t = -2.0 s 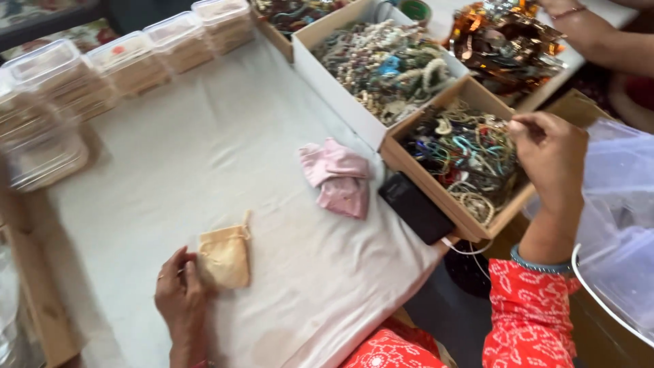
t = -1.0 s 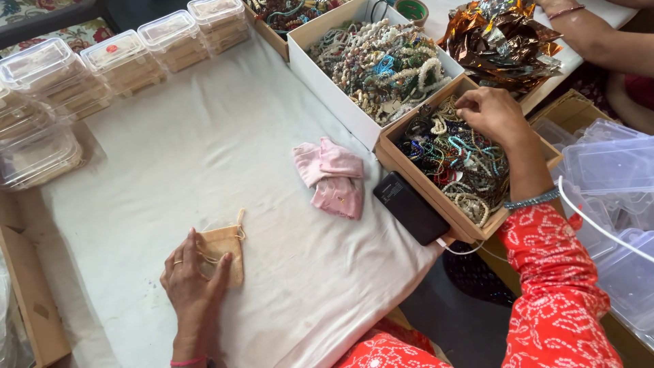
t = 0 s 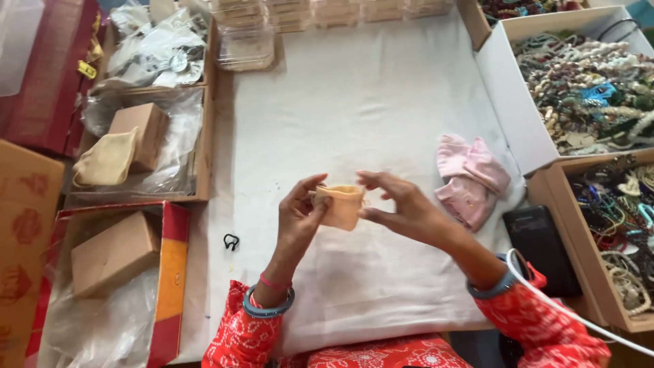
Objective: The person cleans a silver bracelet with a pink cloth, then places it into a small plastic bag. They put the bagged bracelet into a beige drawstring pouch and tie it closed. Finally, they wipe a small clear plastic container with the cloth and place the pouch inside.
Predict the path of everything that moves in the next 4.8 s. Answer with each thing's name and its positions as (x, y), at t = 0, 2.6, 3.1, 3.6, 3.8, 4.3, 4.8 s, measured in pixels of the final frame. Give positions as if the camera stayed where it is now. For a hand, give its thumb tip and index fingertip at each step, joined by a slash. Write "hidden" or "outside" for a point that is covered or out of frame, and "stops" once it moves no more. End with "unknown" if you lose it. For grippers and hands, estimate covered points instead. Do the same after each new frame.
beige drawstring pouch: (340, 206) (353, 183) (320, 205) (264, 218) stops
pink cloth: (470, 180) (470, 180) (470, 180) (470, 180) (448, 171) (403, 167) (383, 165)
small clear plastic container with hinged lid: hidden hidden (77, 289) (316, 171) (349, 166) (368, 169) (360, 170)
left hand: (327, 198)/(323, 175) (61, 355)/(49, 328) (128, 298)/(113, 273) (296, 171)/(287, 155) (336, 167)/(316, 147) (366, 189)/(338, 141) (366, 191)/(334, 142)
right hand: (363, 210)/(360, 180) (366, 176)/(369, 170) (332, 192)/(328, 190) (385, 195)/(386, 176) (437, 191)/(455, 158) (417, 165)/(412, 147) (387, 169)/(376, 154)

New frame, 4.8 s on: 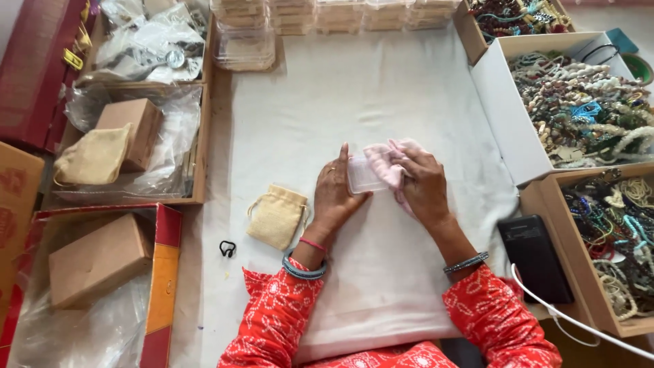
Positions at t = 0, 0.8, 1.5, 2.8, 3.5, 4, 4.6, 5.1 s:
pink cloth: (392, 168) (407, 170) (429, 162) (352, 171) (379, 164) (377, 189) (388, 188) (398, 182)
small clear plastic container with hinged lid: (367, 173) (378, 196) (391, 185) (380, 173) (362, 180) (343, 182) (353, 184) (366, 178)
left hand: (371, 193)/(342, 143) (350, 164)/(344, 170) (394, 204)/(379, 172) (360, 194)/(339, 144) (378, 196)/(343, 143) (320, 158)/(338, 139) (329, 160)/(336, 139) (348, 170)/(330, 136)
right hand: (395, 172)/(385, 156) (427, 160)/(418, 151) (449, 148)/(442, 141) (355, 193)/(351, 172) (382, 171)/(377, 155) (376, 176)/(369, 167) (378, 181)/(374, 176) (391, 177)/(390, 171)

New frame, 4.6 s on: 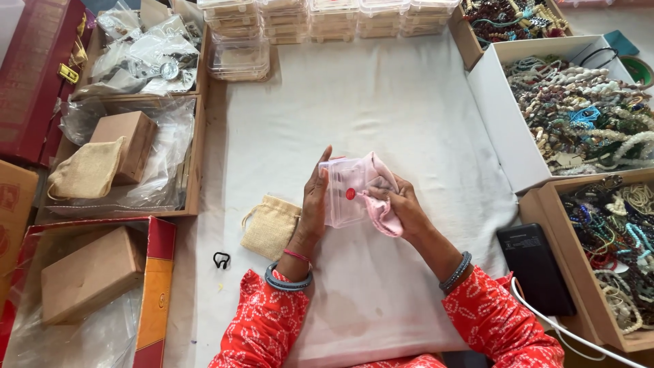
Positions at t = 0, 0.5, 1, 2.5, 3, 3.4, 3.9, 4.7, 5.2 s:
pink cloth: (382, 196) (392, 191) (401, 173) (369, 165) (367, 167) (362, 188) (354, 192) (359, 184) (360, 190)
small clear plastic container with hinged lid: (347, 192) (361, 187) (358, 190) (358, 199) (359, 194) (359, 190) (358, 184) (351, 191) (351, 179)
left hand: (323, 168)/(331, 148) (342, 179)/(324, 145) (341, 174)/(345, 159) (331, 174)/(353, 160) (333, 177)/(352, 162) (333, 174)/(350, 166) (333, 175)/(351, 158) (333, 173)/(341, 161) (347, 179)/(335, 150)
right hand: (372, 189)/(368, 184) (386, 185)/(385, 179) (418, 156)/(407, 151) (374, 182)/(358, 164) (366, 184)/(359, 166) (358, 197)/(355, 188) (350, 202)/(344, 186) (364, 195)/(355, 175) (362, 201)/(349, 184)

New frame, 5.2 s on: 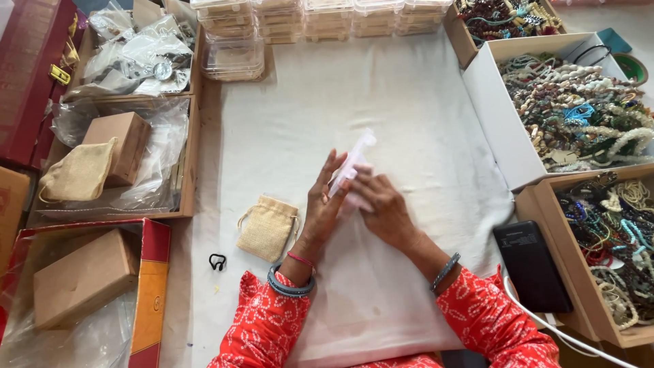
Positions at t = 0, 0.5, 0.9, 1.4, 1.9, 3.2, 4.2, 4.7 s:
pink cloth: (359, 190) (362, 190) (358, 213) (368, 200) (355, 222) (378, 174) (393, 157) (388, 163)
small clear plastic container with hinged lid: (349, 179) (355, 181) (357, 182) (360, 182) (356, 182) (376, 146) (341, 144) (384, 163)
left hand: (345, 179)/(333, 150) (347, 182)/(352, 158) (349, 183)/(350, 157) (355, 187)/(355, 159) (349, 183)/(351, 157) (365, 152)/(364, 123) (314, 134)/(339, 129) (363, 140)/(379, 135)
right hand: (361, 201)/(348, 184) (360, 193)/(353, 170) (358, 213)/(348, 196) (367, 199)/(358, 190) (361, 219)/(349, 209) (372, 173)/(364, 156) (389, 160)/(389, 151) (413, 150)/(395, 139)

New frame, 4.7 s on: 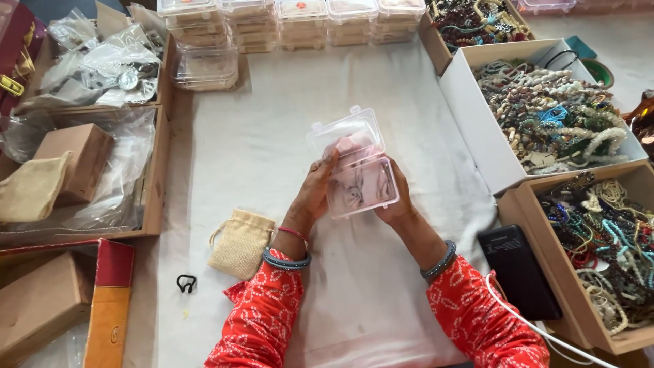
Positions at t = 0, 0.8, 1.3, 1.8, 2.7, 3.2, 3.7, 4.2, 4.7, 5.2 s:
pink cloth: (360, 172) (370, 167) (375, 155) (346, 175) (380, 144) (365, 178) (402, 151) (342, 185) (351, 170) (365, 153)
small clear plastic container with hinged lid: (356, 172) (325, 157) (356, 151) (347, 144) (346, 146) (351, 139) (328, 133) (346, 147) (362, 163) (362, 181)
left hand: (333, 150)/(350, 144) (295, 146)/(316, 136) (346, 162)/(359, 157) (340, 156)/(356, 157) (339, 158)/(352, 160) (342, 153)/(345, 136) (313, 140)/(310, 133) (323, 141)/(335, 133) (330, 147)/(356, 154) (340, 150)/(358, 162)
right hand: (383, 158)/(365, 148) (377, 163)/(372, 145) (371, 164)/(373, 141) (351, 187)/(337, 179) (372, 163)/(372, 137) (370, 169)/(366, 148) (406, 157)/(404, 150) (356, 181)/(340, 170) (363, 170)/(351, 153) (367, 159)/(356, 139)

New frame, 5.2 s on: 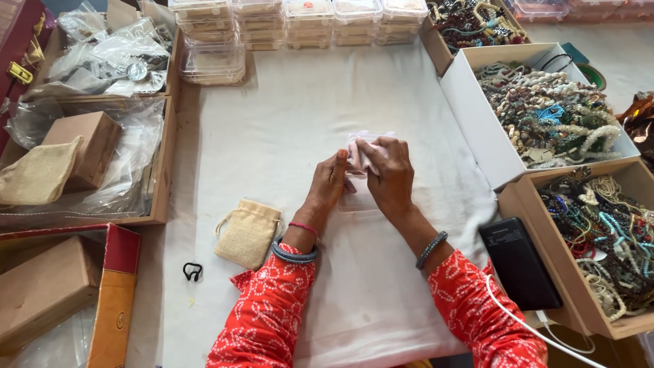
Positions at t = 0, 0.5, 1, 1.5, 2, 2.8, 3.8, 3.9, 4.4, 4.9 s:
beige drawstring pouch: (247, 234) (247, 234) (247, 234) (247, 234) (247, 234) (247, 234) (347, 160) (354, 166) (358, 169) (350, 172)
pink cloth: (367, 153) (359, 174) (370, 157) (389, 159) (381, 153) (447, 158) stops
small clear plastic container with hinged lid: (362, 182) (364, 180) (368, 186) (361, 172) (347, 161) (356, 164) (358, 163) (358, 162) (356, 159) (351, 160)
left hand: (342, 150)/(357, 164) (342, 149)/(360, 158) (357, 155)/(360, 168) (345, 146)/(350, 141) (325, 139)/(333, 134) (332, 151)/(310, 129) (336, 155)/(322, 129) (334, 150)/(325, 129) (330, 148)/(326, 128) (326, 148)/(318, 126)
right hand: (368, 160)/(358, 140) (364, 177)/(348, 164) (374, 157)/(364, 144) (386, 160)/(381, 147) (386, 161)/(378, 150) (270, 214)/(265, 195) (363, 146)/(365, 133) (369, 153)/(370, 142) (374, 157)/(380, 150) (365, 165)/(372, 161)

